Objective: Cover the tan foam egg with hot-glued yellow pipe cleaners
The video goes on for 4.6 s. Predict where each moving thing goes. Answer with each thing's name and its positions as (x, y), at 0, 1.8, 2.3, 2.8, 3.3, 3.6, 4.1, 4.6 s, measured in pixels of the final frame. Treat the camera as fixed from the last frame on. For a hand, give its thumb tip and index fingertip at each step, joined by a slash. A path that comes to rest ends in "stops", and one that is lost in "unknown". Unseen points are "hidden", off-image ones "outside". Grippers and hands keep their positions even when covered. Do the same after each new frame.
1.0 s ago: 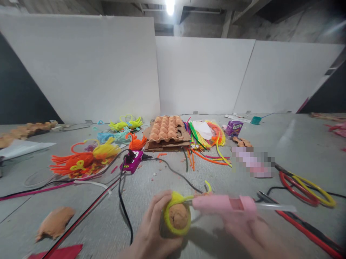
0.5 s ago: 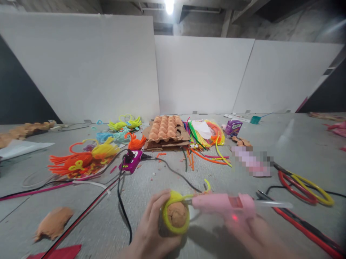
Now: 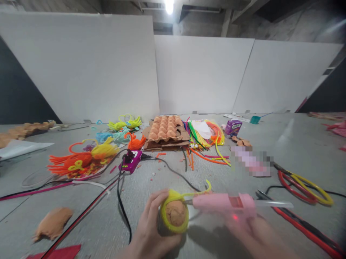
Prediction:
tan foam egg wrapped in yellow pipe cleaner: (175, 212) (173, 208) (172, 208) (170, 207) (175, 219) (183, 221) (193, 244) (192, 239)
pink hot glue gun: (230, 206) hidden hidden (245, 203) (232, 181) stops
left hand: (168, 224)/(171, 195) (172, 219)/(169, 194) (171, 218)/(168, 194) (172, 216)/(166, 193) (180, 238)/(169, 199) (176, 241)/(180, 203) outside/(191, 224) outside/(184, 227)

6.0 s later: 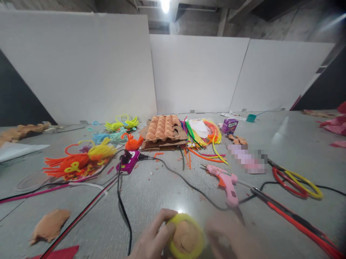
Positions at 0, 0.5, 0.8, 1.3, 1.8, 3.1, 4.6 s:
tan foam egg wrapped in yellow pipe cleaner: (185, 236) (183, 233) (181, 226) (189, 221) (189, 227) stops
red and black snips: (290, 219) (290, 219) (290, 219) (290, 219) (290, 219) (290, 219) (247, 208)
left hand: (181, 248)/(181, 229) (178, 241)/(178, 224) (178, 237)/(175, 219) (174, 236)/(179, 220) (172, 238)/(189, 230) (175, 249)/(182, 214) (176, 250)/(178, 205)

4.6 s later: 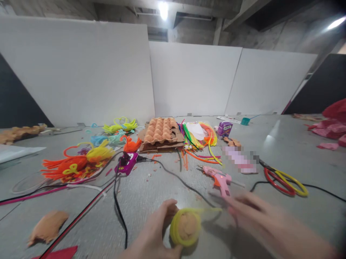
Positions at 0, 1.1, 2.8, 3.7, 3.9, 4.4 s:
tan foam egg wrapped in yellow pipe cleaner: (185, 227) (187, 230) (186, 230) (180, 213) stops
red and black snips: (238, 204) (202, 210) (203, 213) (283, 208) stops
left hand: (174, 248)/(175, 205) (172, 247)/(184, 226) (172, 249)/(182, 227) (170, 232)/(177, 205) (168, 229)/(176, 204) (168, 230)/(178, 208)
right hand: (251, 215)/(228, 204) (227, 225)/(197, 209) (230, 233)/(202, 213) (288, 209)/(274, 205) (280, 204)/(271, 199) (200, 197)/(189, 198)

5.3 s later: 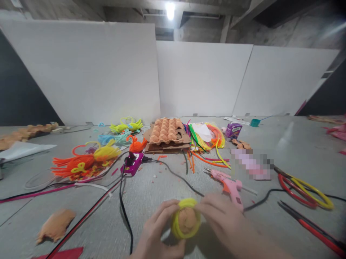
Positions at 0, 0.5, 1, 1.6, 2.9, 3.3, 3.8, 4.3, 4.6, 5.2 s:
tan foam egg wrapped in yellow pipe cleaner: (187, 219) (185, 217) (186, 219) (186, 220) (190, 217) (191, 217) (192, 218) (192, 219) (192, 219) (191, 230)
left hand: (177, 233)/(186, 212) (176, 232)/(183, 209) (176, 233)/(187, 211) (177, 235)/(187, 215) (181, 239)/(185, 215) (175, 233)/(186, 218) (178, 236)/(191, 225) (179, 242)/(193, 229) (178, 240)/(190, 230) (190, 253)/(183, 224)
right hand: (205, 210)/(193, 212) (193, 225)/(188, 206) (191, 227)/(189, 209) (193, 226)/(188, 209) (196, 221)/(192, 202) (194, 215)/(193, 202) (195, 221)/(193, 203) (196, 227)/(193, 202) (196, 226)/(193, 202) (201, 241)/(195, 226)

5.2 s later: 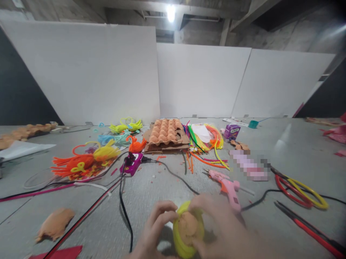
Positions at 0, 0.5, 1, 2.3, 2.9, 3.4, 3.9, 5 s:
tan foam egg wrapped in yellow pipe cleaner: (188, 229) (188, 229) (190, 231) (175, 212) (175, 213) (176, 213) (180, 220) (183, 227)
pink hot glue gun: (227, 185) (227, 185) (227, 185) (227, 185) (227, 185) (231, 190) (235, 197) (222, 211)
left hand: (187, 251)/(181, 222) (186, 252)/(180, 222) outside/(178, 204) (172, 228)/(167, 195) (171, 226)/(167, 195) (171, 226)/(169, 196) (175, 231)/(177, 202) (177, 237)/(184, 206)
right hand: (198, 239)/(192, 224) (198, 238)/(191, 223) (203, 241)/(187, 220) (231, 174)/(236, 182) (227, 189)/(240, 197) unknown

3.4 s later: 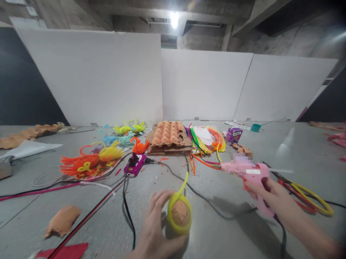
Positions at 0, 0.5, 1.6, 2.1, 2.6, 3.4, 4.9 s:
tan foam egg wrapped in yellow pipe cleaner: (180, 213) (184, 220) (187, 227) (187, 228) (187, 228) (186, 225) (183, 217)
pink hot glue gun: (233, 192) (238, 198) (225, 212) (225, 210) (226, 208) (228, 206) (229, 205)
left hand: (175, 226)/(173, 196) (178, 231)/(181, 202) (181, 237)/(188, 206) (181, 238)/(187, 206) (182, 237)/(187, 209) (181, 236)/(186, 206) (179, 229)/(179, 203)

